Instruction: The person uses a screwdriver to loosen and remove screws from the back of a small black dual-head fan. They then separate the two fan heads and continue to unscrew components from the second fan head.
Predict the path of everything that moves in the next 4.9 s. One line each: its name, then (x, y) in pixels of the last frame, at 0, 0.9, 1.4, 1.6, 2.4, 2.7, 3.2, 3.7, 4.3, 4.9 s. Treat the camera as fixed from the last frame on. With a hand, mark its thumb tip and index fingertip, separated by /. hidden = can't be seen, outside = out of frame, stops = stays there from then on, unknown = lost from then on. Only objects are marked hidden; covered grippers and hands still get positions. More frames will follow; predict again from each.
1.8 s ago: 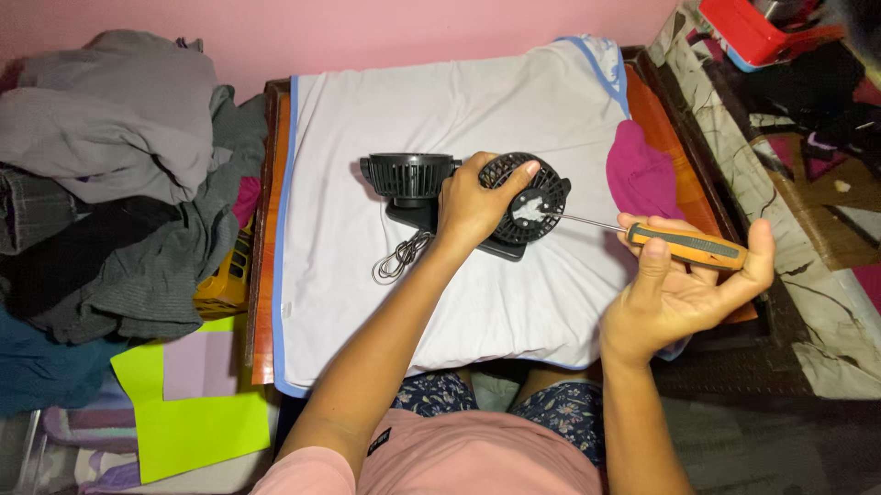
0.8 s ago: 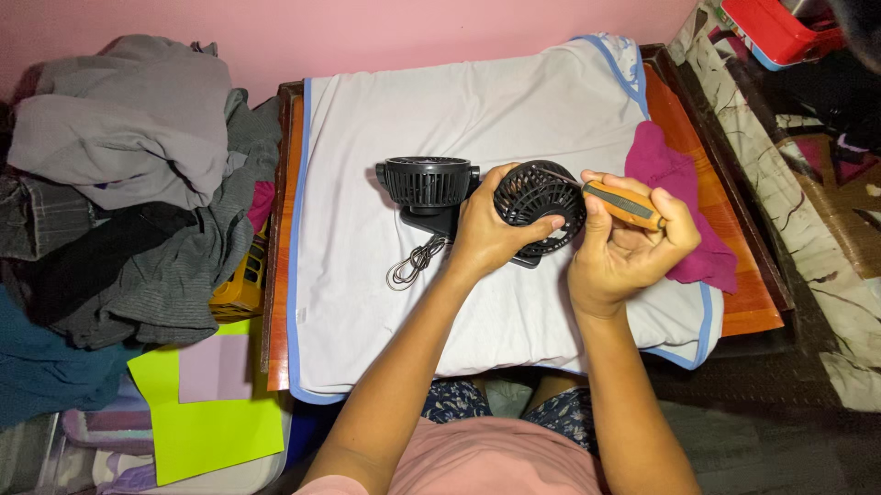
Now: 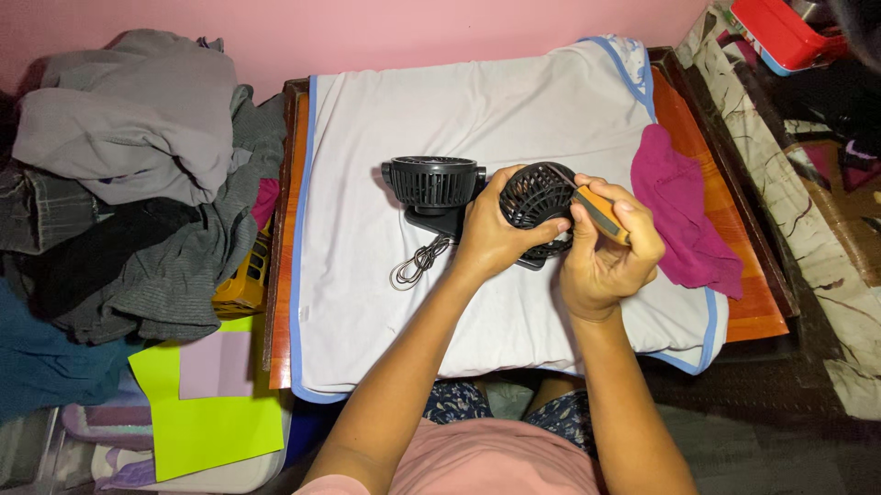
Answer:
orange and gray screwdriver: (593, 209) (603, 213) (603, 215) (599, 214) (599, 196) (602, 196) (599, 186) stops
right hand: (576, 204)/(618, 205) (584, 208)/(637, 204) (583, 208)/(637, 205) (581, 209)/(632, 206) (557, 217)/(638, 172) (604, 213)/(651, 166) (567, 212)/(638, 175) (604, 191)/(635, 168) (610, 199)/(645, 172) (573, 201)/(637, 174)

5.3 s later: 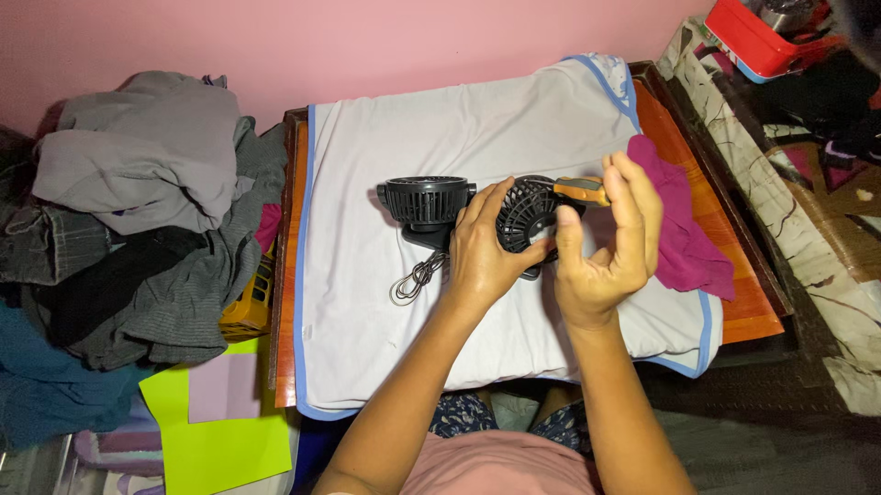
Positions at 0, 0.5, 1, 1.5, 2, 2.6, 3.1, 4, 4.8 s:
orange and gray screwdriver: (575, 190) (571, 198) (570, 194) (575, 190) (575, 187) (573, 196) (582, 199) (578, 211) (569, 206)
right hand: (566, 210)/(606, 179) (563, 198)/(598, 184) (570, 198)/(604, 178) (585, 207)/(607, 181) (580, 200)/(609, 169) (571, 199)/(602, 178) (587, 215)/(618, 186) (562, 237)/(606, 211) (556, 229)/(595, 206)

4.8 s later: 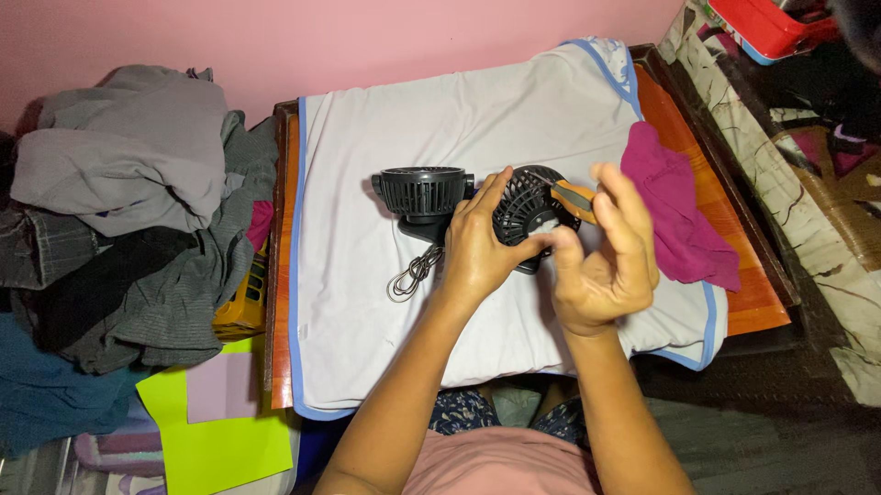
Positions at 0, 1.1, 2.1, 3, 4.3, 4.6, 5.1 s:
orange and gray screwdriver: (573, 197) (576, 192) (586, 195) (580, 201) (604, 194) stops
right hand: (559, 222)/(600, 197) (585, 208)/(606, 189) (567, 219)/(622, 182) (575, 205)/(608, 191) (606, 196)/(663, 165) (607, 203)/(650, 159) (598, 191)/(649, 157)

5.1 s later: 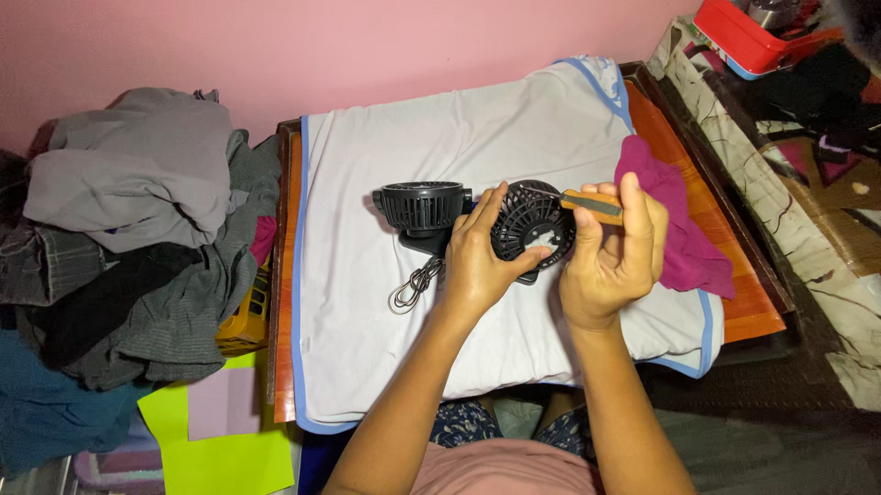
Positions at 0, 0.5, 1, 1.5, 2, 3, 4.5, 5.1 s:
orange and gray screwdriver: (584, 203) (578, 200) (563, 205) (582, 196) (586, 200) (587, 201) (580, 201) (579, 205)
right hand: (584, 202)/(630, 169) (584, 203)/(619, 166) (566, 212)/(587, 184) (580, 212)/(631, 167) (598, 203)/(632, 167) (595, 201)/(619, 174) (581, 214)/(616, 172) (563, 202)/(609, 171)

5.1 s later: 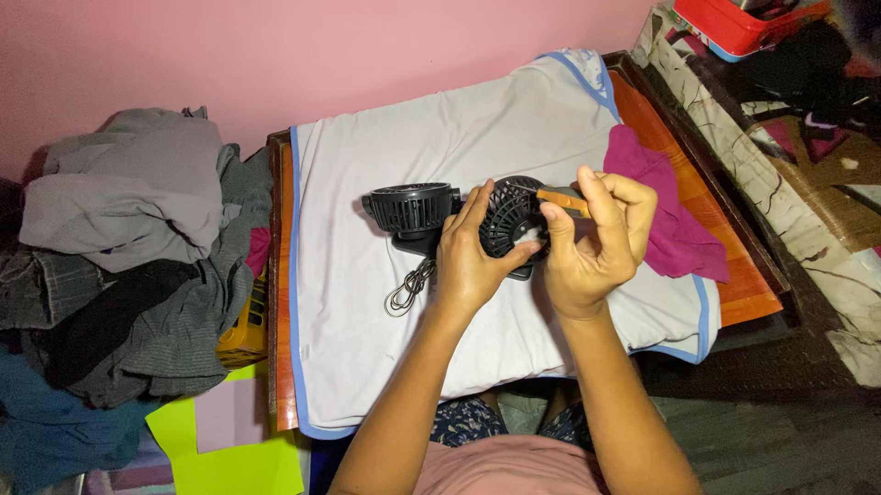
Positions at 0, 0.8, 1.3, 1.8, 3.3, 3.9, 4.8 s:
right hand: (542, 197)/(585, 164) (564, 196)/(599, 165) (567, 194)/(595, 163) (569, 190)/(601, 160) (573, 197)/(596, 180) (576, 197)/(604, 177) (569, 202)/(589, 167)

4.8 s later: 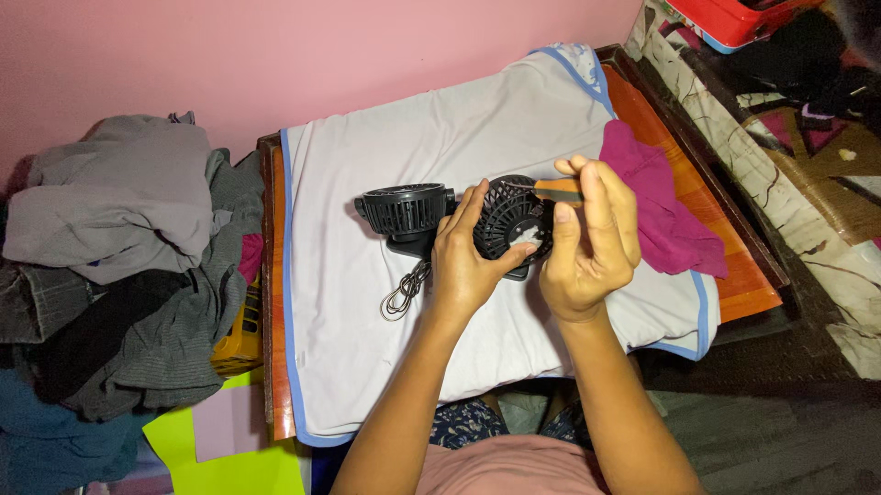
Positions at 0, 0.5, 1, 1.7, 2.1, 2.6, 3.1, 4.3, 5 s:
orange and gray screwdriver: (555, 190) (547, 197) (557, 193) (558, 191) (568, 189) (554, 192) (553, 189) (608, 202) (555, 252)
left hand: (533, 252)/(478, 178) (533, 251)/(480, 179) (530, 253)/(483, 180) (532, 250)/(503, 193) (532, 252)/(502, 186) (528, 241)/(503, 187) (526, 242)/(500, 186) (516, 214)/(485, 181) (499, 202)/(497, 197)
right hand: (563, 201)/(583, 165) (550, 201)/(574, 164) (560, 197)/(586, 167) (541, 194)/(582, 160) (554, 192)/(600, 157) (536, 190)/(576, 157) (547, 184)/(585, 144) (625, 209)/(677, 188) (560, 252)/(591, 232)

